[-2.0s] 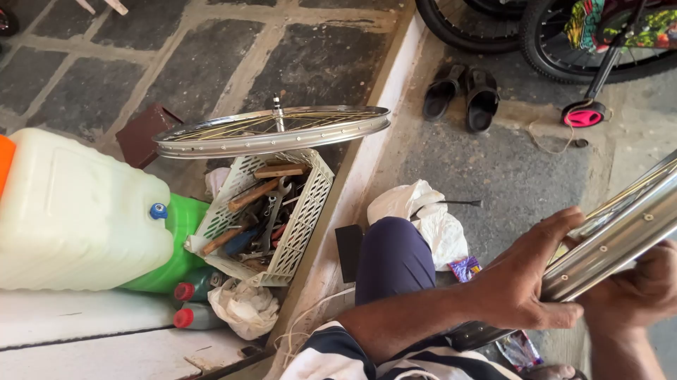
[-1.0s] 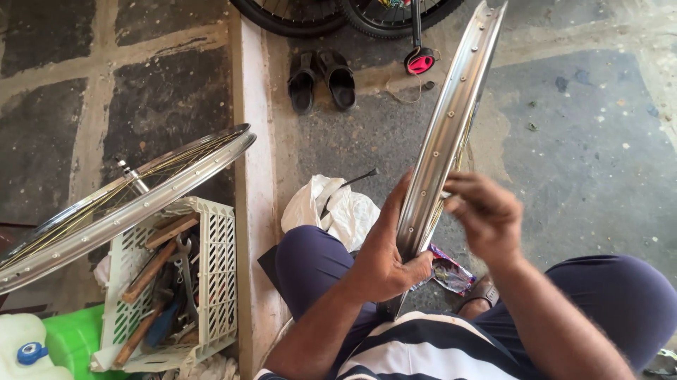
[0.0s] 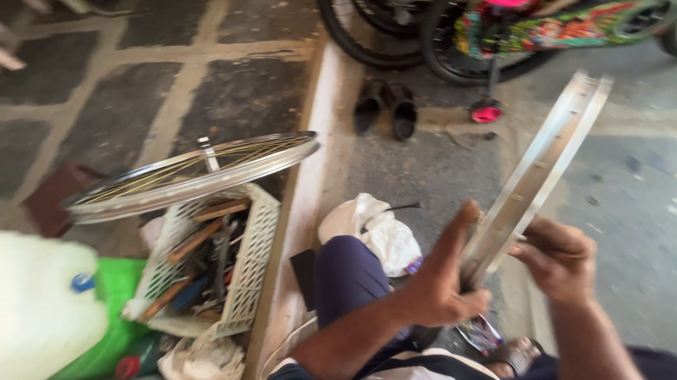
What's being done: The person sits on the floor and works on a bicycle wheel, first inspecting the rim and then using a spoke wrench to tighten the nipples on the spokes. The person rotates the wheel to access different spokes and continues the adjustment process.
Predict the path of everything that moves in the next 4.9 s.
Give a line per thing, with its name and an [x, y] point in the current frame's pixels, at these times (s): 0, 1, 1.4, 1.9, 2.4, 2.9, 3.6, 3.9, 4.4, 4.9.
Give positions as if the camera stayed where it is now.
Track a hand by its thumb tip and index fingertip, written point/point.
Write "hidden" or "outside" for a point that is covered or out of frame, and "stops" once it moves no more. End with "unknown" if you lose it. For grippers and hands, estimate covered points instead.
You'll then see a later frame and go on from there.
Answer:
silver bicycle wheel with gold spokes: [524, 190] [528, 190] [509, 203] [517, 199] [547, 205] [538, 227] [522, 207] [529, 199] [536, 212] [558, 184]
small round metal spoke wrench: [504, 243] [512, 250] [517, 236] [524, 218] hidden hidden hidden hidden hidden hidden
left hand: [484, 295]/[465, 209] [475, 297]/[480, 224] [489, 277]/[486, 191] [490, 282]/[478, 191] [514, 287]/[494, 196] [534, 295]/[507, 196] [489, 302]/[488, 231] [492, 293]/[498, 225] [524, 286]/[505, 195] [517, 282]/[494, 196]
right hand: [516, 245]/[520, 220] [526, 253]/[516, 243] [506, 220]/[504, 206] [520, 218]/[501, 203] [528, 234]/[535, 203] [543, 236]/[539, 193] [522, 214]/[522, 205] [523, 202]/[533, 196] [553, 220]/[545, 210] [518, 206]/[559, 223]

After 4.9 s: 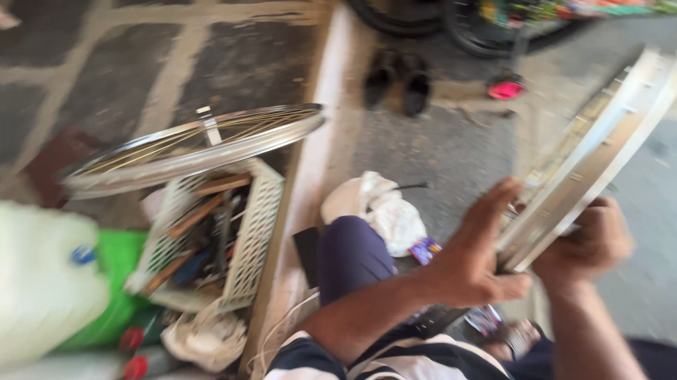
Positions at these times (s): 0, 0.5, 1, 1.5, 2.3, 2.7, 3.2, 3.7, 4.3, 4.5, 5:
silver bicycle wheel with gold spokes: [577, 179] [548, 192] [541, 192] [552, 189] [536, 199] [544, 199] [536, 201] [535, 196] [533, 196] [535, 197] [529, 182]
small round metal spoke wrench: hidden hidden [547, 228] hidden hidden hidden hidden [529, 240] [535, 234] [537, 232] [556, 208]
left hand: [524, 280]/[506, 190] [506, 284]/[493, 185] [504, 290]/[488, 191] [485, 301]/[495, 226] [489, 295]/[490, 213] [493, 295]/[480, 208] [485, 299]/[493, 228] [475, 298]/[488, 216] [481, 296]/[478, 203] [485, 295]/[480, 203] [470, 289]/[477, 212]
right hand: [529, 201]/[571, 221] [537, 237]/[524, 198] [506, 215]/[533, 200] [560, 201]/[564, 191] [530, 214]/[522, 203] [531, 220]/[521, 196] [527, 215]/[515, 200] [521, 246]/[529, 228] [512, 225]/[521, 201] [508, 205]/[533, 216] [552, 226]/[554, 215]

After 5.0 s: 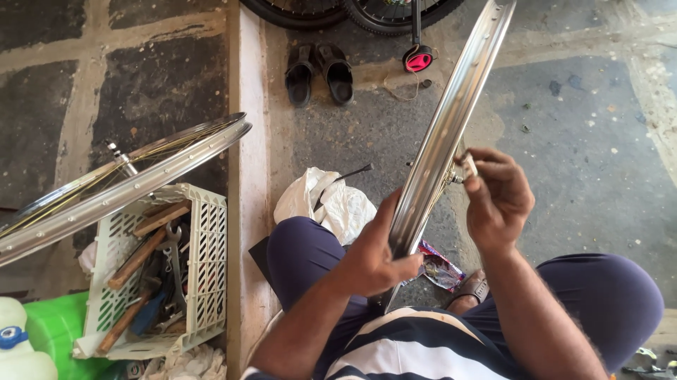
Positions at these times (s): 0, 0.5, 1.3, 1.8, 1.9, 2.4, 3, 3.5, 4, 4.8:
silver bicycle wheel with gold spokes: [442, 148] [449, 152] [451, 151] [452, 148] [455, 148] [441, 156] [450, 160] [447, 153] [439, 152] [449, 154]
small round metal spoke wrench: [469, 167] [448, 195] hidden hidden hidden hidden hidden hidden [445, 191] [452, 201]
left hand: [414, 262]/[406, 187] [428, 247]/[402, 159] [434, 248]/[401, 159] [429, 271]/[406, 184] [421, 273]/[409, 194] [422, 255]/[400, 169] [429, 263]/[395, 173] [421, 272]/[408, 190] [419, 258]/[396, 171] [428, 263]/[394, 175]
right hand: [469, 184]/[469, 174] [444, 198]/[428, 178] [450, 208]/[426, 187] [430, 184]/[455, 172] [434, 173]/[455, 162] [435, 195]/[438, 170] [429, 196]/[426, 170] [455, 174]/[442, 162] [441, 194]/[428, 177] [412, 196]/[428, 180]

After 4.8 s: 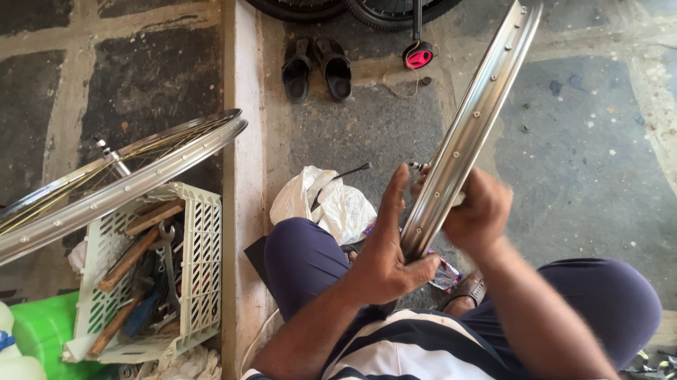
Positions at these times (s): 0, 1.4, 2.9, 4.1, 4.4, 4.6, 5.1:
silver bicycle wheel with gold spokes: [457, 150] [438, 168] [444, 172] [457, 162] [474, 163] [467, 149] [456, 147]
small round metal spoke wrench: [458, 198] hidden [468, 223] hidden hidden hidden hidden
left hand: [434, 262]/[400, 172] [418, 259]/[409, 179] [426, 195]/[437, 202] [432, 200]/[448, 195] [416, 180]/[432, 172] [463, 231]/[434, 156] [435, 233]/[411, 155]
right hand: [417, 192]/[433, 176] [435, 208]/[433, 191] [432, 230]/[430, 190] [442, 222]/[454, 184] [455, 198]/[463, 178] [467, 201]/[467, 193] [430, 180]/[411, 175]

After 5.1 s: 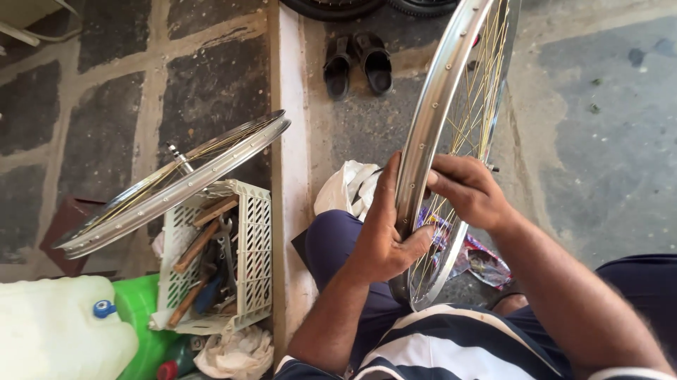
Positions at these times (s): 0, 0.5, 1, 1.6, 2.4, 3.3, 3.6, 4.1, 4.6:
silver bicycle wheel with gold spokes: [450, 142] [460, 139] [462, 134] [454, 155] [454, 157] [444, 144] [447, 159] [451, 164] [436, 177]
left hand: [426, 232]/[396, 154] [405, 191]/[395, 151] [401, 186]/[423, 155] [436, 180]/[457, 194] [385, 184]/[449, 185] [418, 250]/[421, 178] [425, 259]/[414, 174] [432, 263]/[403, 167] [413, 222]/[418, 162]
right hand: [428, 176]/[410, 172] [415, 198]/[418, 157] [425, 175]/[447, 181] [437, 215]/[428, 177] [417, 195]/[447, 198] [460, 225]/[453, 213] [446, 192]/[434, 174] [456, 182]/[436, 163] [415, 172]/[448, 162]

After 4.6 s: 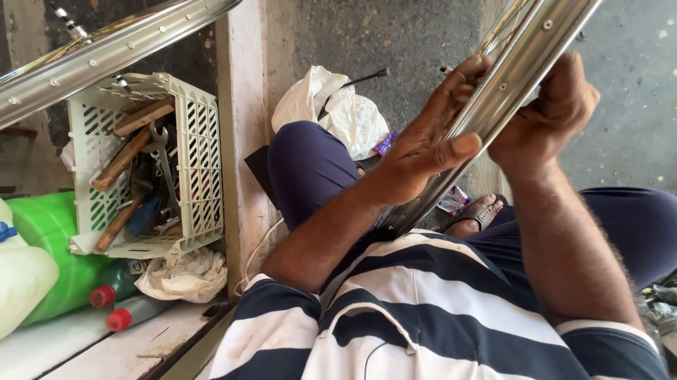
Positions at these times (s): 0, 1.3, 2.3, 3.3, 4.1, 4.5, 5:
silver bicycle wheel with gold spokes: [499, 90] [528, 75] [548, 74] [530, 71] [542, 63] [531, 66] [502, 62]
left hand: [469, 145]/[472, 70] [432, 86]/[507, 107] [470, 207]/[484, 120] [494, 186]/[497, 66] [474, 203]/[458, 98] [452, 217]/[457, 135] [447, 195]/[438, 95]
right hand: [469, 82]/[515, 72] [487, 143]/[494, 102] [528, 110]/[538, 91] [499, 116]/[495, 97] [498, 131]/[500, 99] [543, 84]/[535, 75] [486, 106]/[467, 90]

